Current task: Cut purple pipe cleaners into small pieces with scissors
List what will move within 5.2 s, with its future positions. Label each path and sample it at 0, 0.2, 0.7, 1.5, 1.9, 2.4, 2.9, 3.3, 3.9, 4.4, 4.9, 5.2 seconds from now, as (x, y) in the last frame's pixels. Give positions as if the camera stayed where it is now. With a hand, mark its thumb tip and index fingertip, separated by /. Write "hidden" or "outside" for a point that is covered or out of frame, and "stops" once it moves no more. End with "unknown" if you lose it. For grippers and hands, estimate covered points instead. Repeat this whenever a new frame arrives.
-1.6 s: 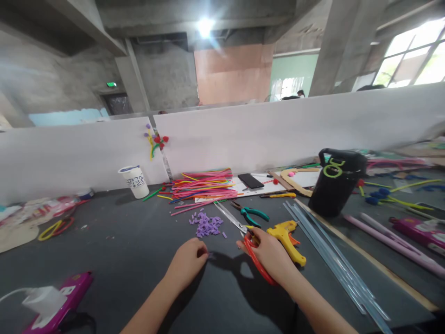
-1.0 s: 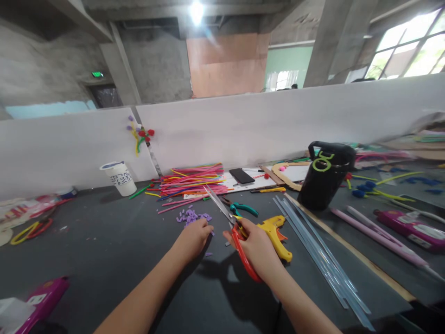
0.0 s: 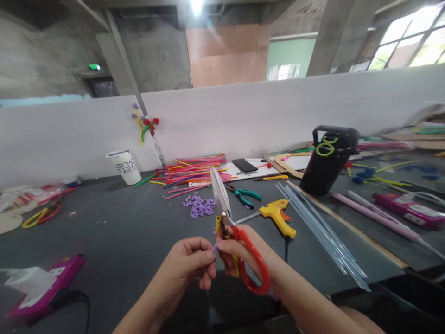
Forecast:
red and yellow handled scissors: (227, 220) (222, 223) (223, 228) (224, 224) (216, 256) (214, 255) (215, 256) (213, 255) (214, 256) (219, 233) (226, 227) (226, 225)
small purple pipe cleaner piece: (215, 249) (214, 251) (214, 248) (201, 237) (184, 236) (183, 233) (181, 234) (179, 234) (179, 234) (185, 235) (216, 250) (216, 250)
left hand: (216, 252)/(215, 260) (215, 256)/(214, 260) (219, 252)/(212, 263) (202, 240)/(201, 246) (186, 238)/(184, 240) (183, 237)/(183, 238) (182, 238)/(183, 240) (181, 237)/(181, 239) (181, 236)/(182, 238) (188, 235)/(191, 241) (217, 250)/(222, 256) (218, 249)/(221, 254)
right hand: (217, 244)/(221, 249) (215, 248)/(219, 250) (218, 253)/(220, 251) (216, 249)/(223, 244) (212, 285)/(227, 284) (209, 282)/(226, 287) (209, 282)/(231, 284) (208, 285)/(228, 285) (209, 282)/(229, 285) (213, 257)/(223, 263) (216, 247)/(222, 249) (215, 246)/(221, 250)

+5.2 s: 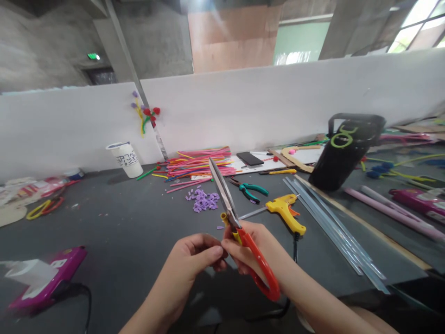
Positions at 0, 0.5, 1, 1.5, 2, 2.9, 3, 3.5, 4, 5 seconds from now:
red and yellow handled scissors: (233, 221) (233, 218) (231, 223) (217, 227) (236, 219) (229, 231) (232, 229) (229, 224) (232, 230) (226, 240)
small purple pipe cleaner piece: (222, 248) (223, 247) (213, 235) (181, 218) (216, 241) (204, 228) (204, 228) (213, 235) (200, 232) (169, 225)
left hand: (224, 247)/(228, 253) (219, 246)/(222, 252) (214, 243)/(215, 244) (183, 222)/(181, 225) (217, 245)/(216, 246) (206, 233)/(208, 235) (206, 232)/(207, 235) (216, 240)/(215, 242) (227, 257)/(230, 255) (172, 230)/(173, 227)
right hand: (220, 243)/(227, 248) (225, 243)/(230, 247) (228, 240)/(237, 240) (213, 253)/(226, 247) (217, 239)/(221, 243) (225, 258)/(228, 258) (226, 252)/(229, 251) (230, 244)/(233, 241) (234, 253)/(237, 254) (226, 266)/(233, 265)

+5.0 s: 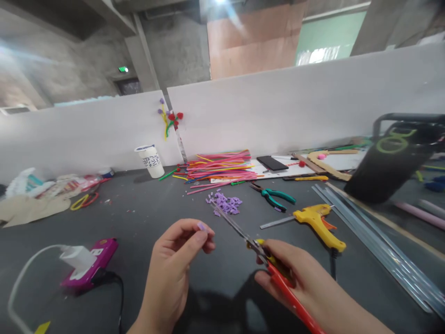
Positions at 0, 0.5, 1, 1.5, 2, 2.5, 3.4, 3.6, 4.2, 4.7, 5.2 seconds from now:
red and yellow handled scissors: (257, 248) (253, 251) (246, 252) (243, 253) (243, 252) (243, 252) (254, 241) (263, 227) (261, 231) (252, 233) (246, 252)
small purple pipe cleaner piece: (201, 226) (196, 225) (194, 226) (194, 226) (194, 226) (194, 225) (214, 231) (248, 254) (261, 269) (231, 250) (202, 232)
left hand: (204, 231)/(205, 229) (199, 229)/(200, 229) (198, 231)/(198, 228) (197, 231)/(197, 228) (197, 230)/(197, 227) (197, 230)/(197, 226) (218, 235)/(220, 240) (250, 257)/(252, 264) (228, 256)/(230, 259) (245, 265)/(251, 271) (204, 231)/(205, 231)
right hand: (258, 275)/(266, 275) (253, 286)/(267, 279) (246, 284)/(263, 274) (247, 283)/(260, 272) (248, 280)/(260, 271) (246, 282)/(263, 276) (250, 266)/(266, 273) (254, 252)/(258, 259) (263, 265)/(266, 264) (254, 264)/(259, 265) (243, 289)/(259, 273)

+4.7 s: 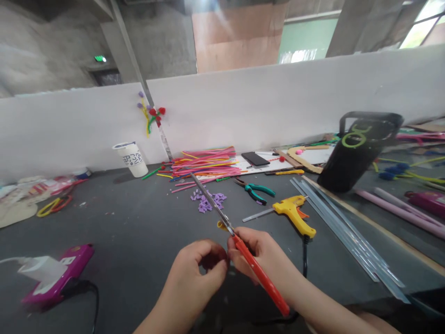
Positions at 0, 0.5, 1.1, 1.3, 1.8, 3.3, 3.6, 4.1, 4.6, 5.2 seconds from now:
red and yellow handled scissors: (229, 227) (225, 247) (223, 249) (222, 248) (222, 248) (230, 224) (230, 211) (232, 218) (232, 221) (224, 249)
small purple pipe cleaner piece: (208, 246) (179, 230) (172, 227) (173, 225) (173, 225) (215, 239) (220, 240) (218, 236) (203, 231) (183, 225)
left hand: (223, 259)/(229, 264) (180, 229)/(182, 229) (176, 229)/(178, 228) (176, 229)/(178, 228) (176, 228)/(178, 227) (214, 240)/(213, 241) (219, 243)/(221, 247) (220, 238)/(222, 244) (226, 248)/(227, 250) (183, 229)/(183, 228)
right hand: (231, 257)/(235, 258) (220, 283)/(237, 265) (218, 278)/(235, 264) (219, 278)/(234, 264) (219, 276)/(236, 266) (219, 249)/(223, 254) (225, 239)/(233, 257) (219, 240)/(228, 245) (225, 245)/(230, 247) (220, 274)/(236, 264)

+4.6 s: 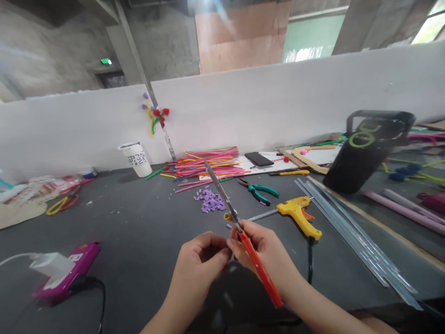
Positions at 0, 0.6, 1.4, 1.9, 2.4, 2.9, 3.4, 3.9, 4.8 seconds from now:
red and yellow handled scissors: (236, 221) (228, 249) (225, 247) (224, 247) (224, 249) (239, 228) (253, 208) (247, 221) (237, 227)
small purple pipe cleaner piece: (207, 231) (187, 224) hidden hidden hidden (214, 234) (232, 248) (233, 252) (213, 233)
left hand: (230, 249)/(231, 250) (188, 228)/(187, 227) (184, 227)/(186, 226) (182, 227)/(183, 225) (180, 226)/(182, 224) (214, 236)/(215, 242) (233, 252)/(234, 258) (234, 253)/(233, 259) (217, 237)/(216, 241)
right hand: (229, 245)/(234, 247) (224, 274)/(240, 265) (220, 273)/(237, 264) (218, 273)/(236, 265) (219, 272)/(239, 270) (229, 246)/(236, 255) (236, 233)/(239, 242) (237, 245)/(239, 247) (230, 255)/(241, 249)

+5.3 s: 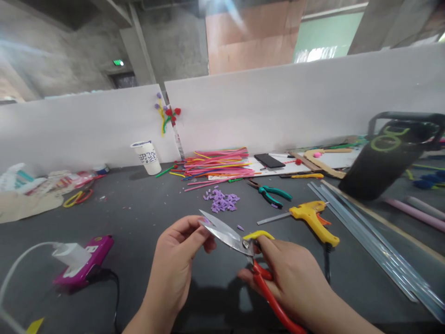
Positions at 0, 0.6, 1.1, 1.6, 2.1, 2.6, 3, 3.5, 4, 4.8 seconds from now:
red and yellow handled scissors: (246, 246) (246, 246) (245, 245) (245, 243) (248, 234) (260, 223) (265, 217) (272, 211) (262, 227) (241, 242)
small purple pipe cleaner piece: (207, 223) hidden hidden hidden hidden (248, 254) (251, 254) (248, 248) (250, 250) hidden
left hand: (210, 225)/(210, 227) (211, 225)/(210, 230) (210, 225)/(210, 230) (208, 225)/(206, 228) (225, 236)/(225, 239) (245, 258)/(248, 264) (254, 259)/(253, 267) (250, 251)/(248, 259) (252, 254)/(253, 260) (218, 230)/(219, 229)
right hand: (240, 270)/(258, 260) (240, 267)/(260, 260) (240, 268)/(261, 261) (242, 263)/(264, 262) (247, 254)/(257, 256) (249, 247)/(253, 250) (251, 242)/(255, 250) (255, 236)/(257, 244) (254, 253)/(256, 252) (235, 263)/(251, 254)

